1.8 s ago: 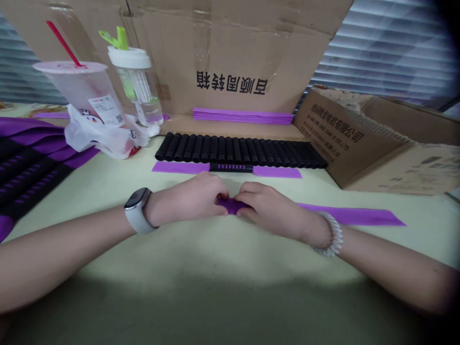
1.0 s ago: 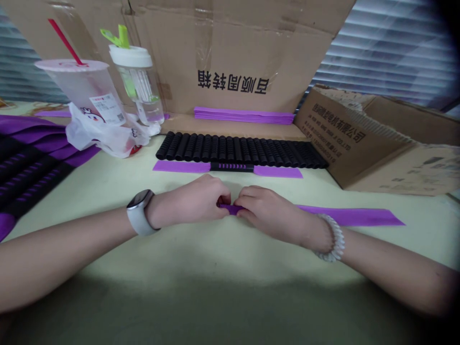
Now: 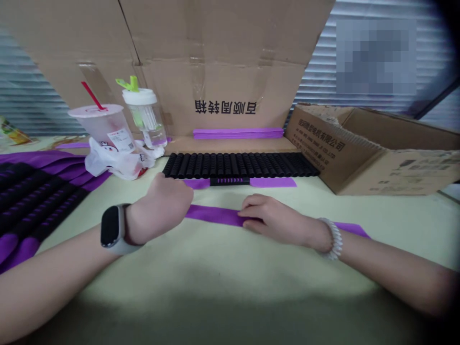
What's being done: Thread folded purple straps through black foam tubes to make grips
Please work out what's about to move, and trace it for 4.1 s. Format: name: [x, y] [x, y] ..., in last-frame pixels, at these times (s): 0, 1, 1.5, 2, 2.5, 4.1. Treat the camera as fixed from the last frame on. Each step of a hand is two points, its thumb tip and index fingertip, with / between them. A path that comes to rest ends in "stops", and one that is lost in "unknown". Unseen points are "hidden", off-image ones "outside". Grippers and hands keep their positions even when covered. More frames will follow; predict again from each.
purple webbing strap: [241, 218] [240, 229] [243, 229] [164, 238] [169, 242] [168, 242]
left hand: [180, 200]/[179, 211] [239, 236]/[243, 228] [239, 232]/[238, 230] [225, 238]/[219, 239] [246, 245]/[244, 238] [248, 245]/[245, 240]
right hand: [244, 223]/[237, 222] [248, 230]/[244, 231] [258, 230]/[251, 232] [265, 238]/[255, 236] [257, 247]/[249, 247] [252, 247]/[249, 247]

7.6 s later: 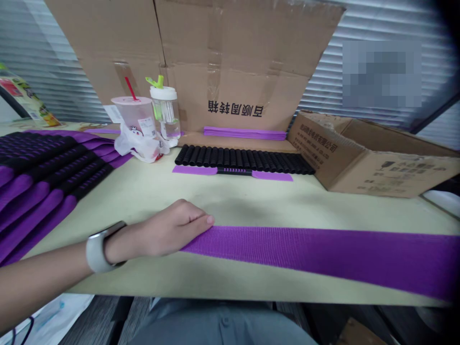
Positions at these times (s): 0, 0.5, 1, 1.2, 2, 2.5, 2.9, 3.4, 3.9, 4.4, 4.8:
purple webbing strap: [309, 249] [298, 242] [291, 236] [244, 219] [301, 215] [290, 214] [287, 210] [288, 210] [289, 212] [292, 216] [295, 215]
left hand: [215, 220]/[186, 233] [232, 214]/[235, 208] [230, 235]/[234, 196] [231, 250]/[233, 212] [230, 221]/[213, 217] [220, 217]/[226, 213] [222, 216]/[224, 216] [221, 216]/[223, 217] [222, 217]/[223, 218] [223, 217]/[221, 221] [215, 211]/[219, 209]

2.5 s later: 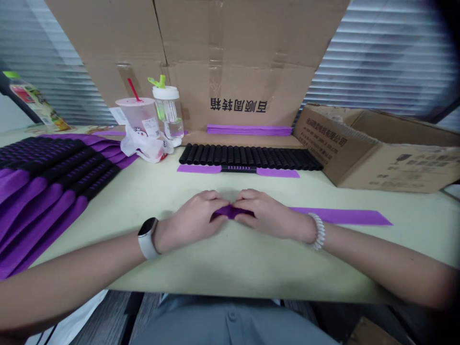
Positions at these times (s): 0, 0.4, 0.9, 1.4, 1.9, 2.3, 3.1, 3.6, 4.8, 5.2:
left hand: [225, 215]/[231, 211] [227, 214]/[229, 214] [225, 214]/[228, 215] [227, 215]/[228, 216] [228, 215]/[226, 219] [220, 209]/[224, 207] [222, 211]/[225, 212] [217, 208]/[222, 210] [221, 215]/[226, 211] [222, 215]/[225, 211]
right hand: [237, 216]/[232, 214] [235, 214]/[234, 216] [235, 214]/[236, 217] [236, 214]/[235, 217] [234, 215]/[235, 220] [240, 215]/[237, 215] [243, 212]/[239, 215] [245, 209]/[247, 214] [240, 215]/[236, 215] [239, 216]/[236, 215]

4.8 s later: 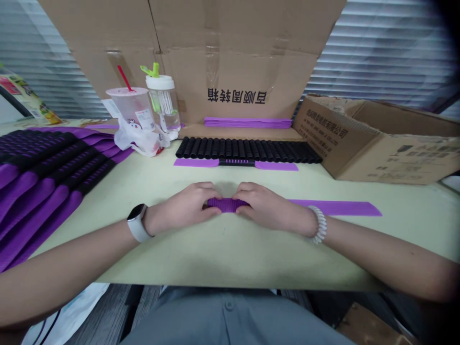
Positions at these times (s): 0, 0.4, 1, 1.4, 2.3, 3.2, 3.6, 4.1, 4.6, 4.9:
purple webbing strap: [295, 202] [295, 203] [295, 203] [294, 204] [296, 206] [303, 205] [300, 203] [308, 202] stops
black foam tube: [181, 148] [181, 148] [181, 148] [181, 148] [181, 148] [181, 148] [181, 148] [182, 146] [193, 156] [204, 165]
left hand: [219, 209]/[224, 205] [220, 208]/[223, 204] [221, 209]/[222, 208] [227, 210]/[226, 210] [227, 209]/[226, 211] [222, 205]/[223, 208] [228, 197]/[227, 198] [188, 138]/[184, 134] unknown

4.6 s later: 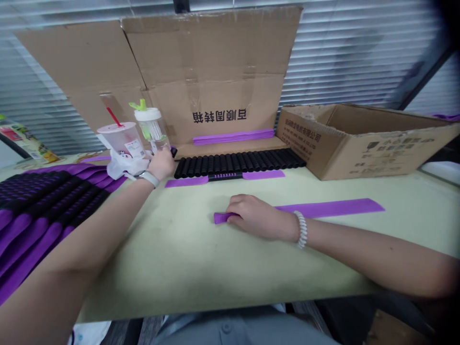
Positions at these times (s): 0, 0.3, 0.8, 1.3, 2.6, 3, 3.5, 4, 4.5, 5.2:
purple webbing strap: [293, 208] [293, 209] [306, 211] [309, 217] [314, 229] [314, 230] [287, 240] [317, 230] [314, 228] [315, 224]
black foam tube: [182, 177] [191, 185] [195, 219] [197, 224] [197, 221] [197, 221] [199, 226] [202, 229] [205, 231] [206, 230]
right hand: [229, 217]/[231, 220] [229, 217]/[226, 220] [227, 215]/[229, 219] [230, 214]/[228, 220] [224, 220]/[223, 227] [231, 211]/[224, 217] [224, 225]/[222, 232] [225, 224]/[229, 232] [225, 225]/[225, 227] [231, 227]/[235, 234]

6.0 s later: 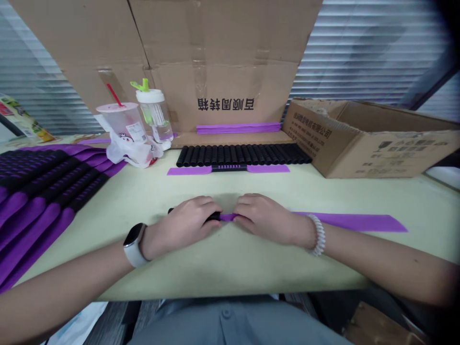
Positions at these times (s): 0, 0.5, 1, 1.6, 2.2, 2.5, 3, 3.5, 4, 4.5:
purple webbing strap: [305, 216] [314, 218] [305, 217] [313, 217] [306, 214] [309, 213] [267, 216] [300, 213] [306, 220] [309, 222]
black foam tube: [208, 218] [211, 220] [217, 219] [213, 216] [218, 214] [219, 217] [208, 218] [204, 218] [210, 219] [211, 219]
right hand: [235, 217]/[236, 219] [231, 218]/[235, 222] [234, 219]/[239, 225] [245, 220]/[242, 220] [242, 218]/[245, 220] [240, 218]/[246, 222] [254, 219]/[247, 218] [245, 219]/[241, 220] [243, 218]/[243, 223] [242, 218]/[243, 224]

